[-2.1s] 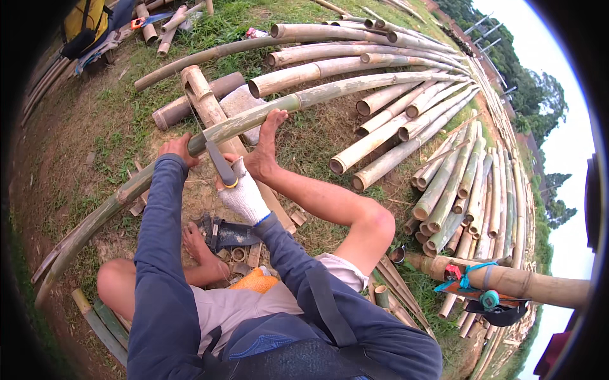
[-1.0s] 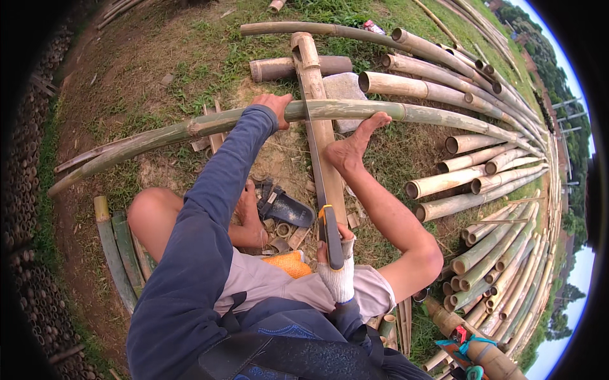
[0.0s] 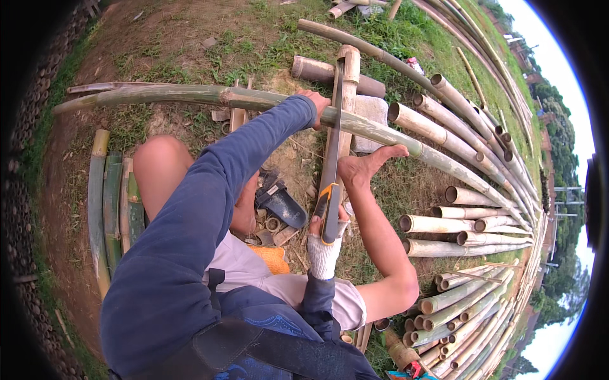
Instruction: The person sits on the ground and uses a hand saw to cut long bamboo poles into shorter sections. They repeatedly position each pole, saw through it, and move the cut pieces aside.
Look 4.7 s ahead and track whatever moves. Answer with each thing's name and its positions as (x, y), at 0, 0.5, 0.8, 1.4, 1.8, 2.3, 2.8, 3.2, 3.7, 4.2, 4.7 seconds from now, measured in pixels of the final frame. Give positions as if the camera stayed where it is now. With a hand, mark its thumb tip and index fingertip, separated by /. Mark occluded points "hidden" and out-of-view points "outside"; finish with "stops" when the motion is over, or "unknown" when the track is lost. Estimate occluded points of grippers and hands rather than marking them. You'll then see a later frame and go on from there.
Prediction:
hand saw with yellow-black handle: (333, 157) (345, 113) (335, 209) (323, 210) (332, 152) (334, 133) (326, 160) (317, 214) (316, 203) (314, 197) (297, 192)
green bamboo section: (190, 93) (183, 94) (184, 96) (189, 98) (188, 97) (187, 97) (188, 95) (188, 96) (191, 96) (193, 96) (168, 113)
left hand: (315, 128)/(322, 107) (322, 128)/(327, 110) (325, 128)/(328, 112) (320, 129)/(324, 109) (317, 126)/(323, 107) (317, 127)/(322, 107) (317, 126)/(321, 107) (316, 128)/(321, 108) (316, 126)/(321, 105) (316, 129)/(323, 106) (311, 162)/(337, 129)
right hand: (316, 221)/(335, 208) (357, 148)/(358, 140) (390, 146)/(380, 134) (309, 269)/(329, 258) (318, 196)/(337, 181) (322, 168)/(343, 155) (313, 194)/(333, 180) (299, 264)/(318, 251) (299, 252)/(315, 238) (298, 232)/(309, 219) (272, 242)/(288, 220)

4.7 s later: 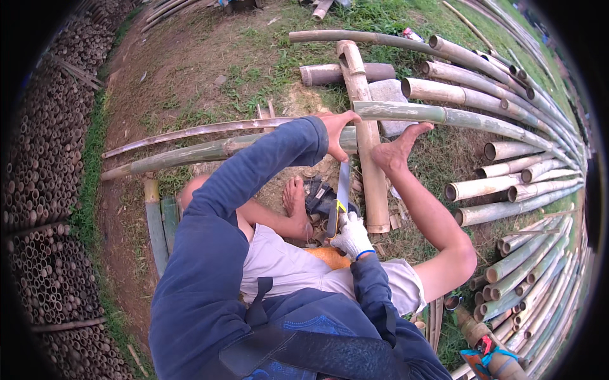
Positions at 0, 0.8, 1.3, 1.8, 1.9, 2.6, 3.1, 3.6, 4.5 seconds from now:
long green bamboo pole: (447, 116) (447, 116) (447, 116) (447, 116) (447, 116) (447, 116) (447, 116) (447, 116) (481, 117)
green bamboo section: (205, 151) (162, 152) (211, 161) (174, 196) (170, 217) (207, 312) (205, 308) (191, 267) (191, 267)
left hand: (342, 158)/(356, 121) (330, 108)/outside (144, 173)/(160, 158) (131, 246)/(138, 233) (134, 275)/(141, 263) (217, 366)/(237, 363) (207, 336)/(207, 348) (218, 209)/(205, 202) (375, 136)/(379, 111)
right hand: (330, 242)/(340, 218) (263, 128)/(265, 95) (416, 165)/(380, 125) (338, 37)/(319, 37) (261, 50)/(257, 55) (185, 236)/(192, 228) (200, 247)/(193, 231) (280, 122)/(270, 90) (364, 194)/(364, 190)

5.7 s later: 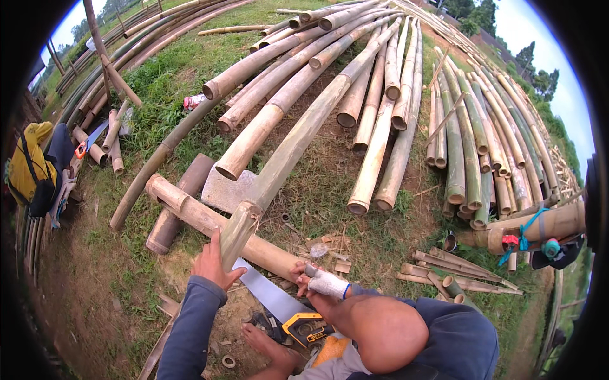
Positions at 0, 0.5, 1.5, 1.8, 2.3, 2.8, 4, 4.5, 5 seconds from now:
long green bamboo pole: (309, 123) (278, 165) (199, 275) (199, 263) (198, 263) (198, 263) (198, 263) (251, 174) (257, 169)
long split bamboo strip: (160, 347) (160, 347) (160, 347) (160, 347) (160, 347) (192, 353) (172, 342) (180, 290) (191, 278)
left hand: (241, 274)/(213, 232) (183, 337)/(163, 312) (168, 313)/(163, 314) (159, 299)/(158, 303) (190, 331)/(178, 330) (203, 347)/(192, 340) (208, 312)/(192, 298) (198, 292)/(181, 272) (211, 283)/(193, 258)
right hand: (301, 278)/(294, 274) (303, 278)/(296, 273) (306, 263)/(303, 257) (307, 263)/(305, 256) (306, 263)/(304, 255) (296, 280)/(287, 269) (257, 246)/(223, 239) (235, 235)/(213, 221) (241, 239)/(214, 227)

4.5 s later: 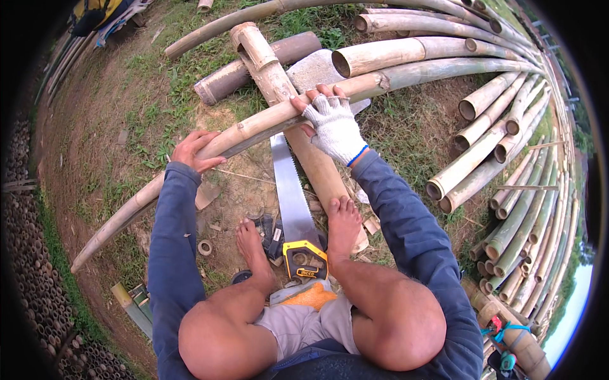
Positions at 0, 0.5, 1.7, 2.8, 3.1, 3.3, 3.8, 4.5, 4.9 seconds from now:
hand saw with yellow-black handle: (294, 209) (294, 209) (294, 209) (294, 198) (294, 205) (310, 232) (377, 176) (288, 154) (291, 157)
long green bamboo pole: (371, 84) (377, 84) (353, 109) (360, 106) (398, 99) (392, 100) (354, 110) (322, 127) (319, 124)
long split bamboo strip: (209, 152) (230, 146) (182, 189) (193, 176) (199, 171) (193, 175) (176, 189) (167, 203) (168, 198)
left hand: (223, 162)/(218, 132) (243, 161)/(240, 124) (226, 182)/(212, 152) (227, 178)/(213, 148) (227, 178)/(212, 148) (227, 178)/(212, 150) (250, 172)/(232, 137) (257, 175)/(242, 141) (256, 172)/(240, 139)
right hand: (306, 128)/(295, 100) (309, 135)/(293, 106) (377, 234)/(369, 198) (292, 274)/(297, 254) (299, 282)/(297, 263) (319, 316)/(325, 293) (385, 323)/(399, 303) (303, 234)/(309, 213) (312, 237)/(321, 214)

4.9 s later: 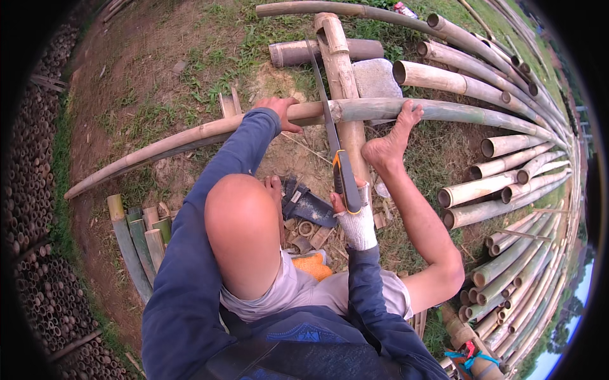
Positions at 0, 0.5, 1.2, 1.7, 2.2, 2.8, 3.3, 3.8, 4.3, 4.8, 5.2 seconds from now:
hand saw with yellow-black handle: (332, 133) (338, 158) (337, 184) (332, 160) (328, 118) (337, 194) (335, 173) (331, 155) (310, 137) (304, 143) (308, 149)
long split bamboo strip: (205, 131) (199, 134) (201, 133) (200, 134) (178, 120) (170, 101) stops
short split bamboo piece: (230, 106) (230, 106) (230, 106) (230, 106) (230, 106) (230, 106) (230, 106) (230, 106) (230, 115) (230, 159) (224, 187)
left hand: (300, 133)/(294, 102) (312, 128)/(299, 101) (311, 126)/(297, 102) (309, 127)/(297, 104) (292, 97)/(279, 75) (290, 134)/(288, 106) (290, 131)/(288, 104) (293, 131)/(289, 103) (270, 153)/(262, 142) (231, 178)/(231, 176) (218, 214)/(222, 203)
right hand: (334, 201)/(348, 183) (345, 235)/(357, 219) (339, 255)/(351, 239) (334, 229)/(344, 213) (330, 170)/(340, 152) (341, 265)/(355, 246) (329, 209)/(343, 188) (324, 218)/(343, 208) (333, 216)/(372, 185) (303, 201)/(308, 186) (251, 183)/(244, 176)

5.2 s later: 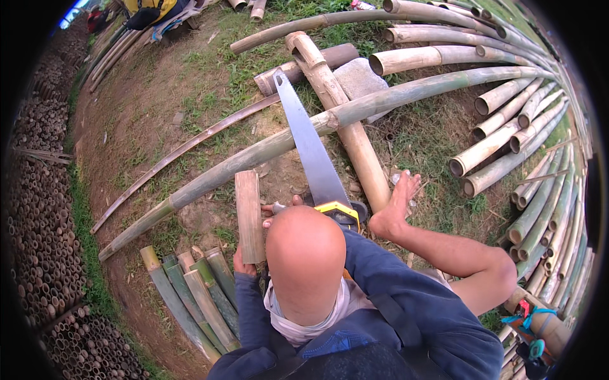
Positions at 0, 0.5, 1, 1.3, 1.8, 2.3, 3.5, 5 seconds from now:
hand saw with yellow-black handle: (312, 152) (312, 152) (312, 152) (312, 152) (312, 152) (314, 165) (361, 161) (344, 143)
long green bamboo pole: (357, 109) (356, 109) (359, 99) (358, 97) (362, 98) (381, 89) (362, 96) (361, 96)
short split bamboo piece: (249, 217) (385, 151) (361, 134) (354, 115) (367, 113) (411, 106) stops
left hand: (250, 244)/(252, 233) (279, 165)/(270, 132) (260, 155)/(257, 125) (261, 154)/(258, 123) (262, 155)/(259, 125) (261, 153)/(257, 125) (264, 154)/(258, 125) (269, 152)/(260, 124)
right hand: (274, 206)/(266, 202) (364, 170)/(381, 166) (354, 164)/(377, 150) (341, 136)/(364, 117) (339, 135)/(362, 114) (329, 245)/(334, 224) (366, 222)/(379, 205) (357, 195)/(367, 170)

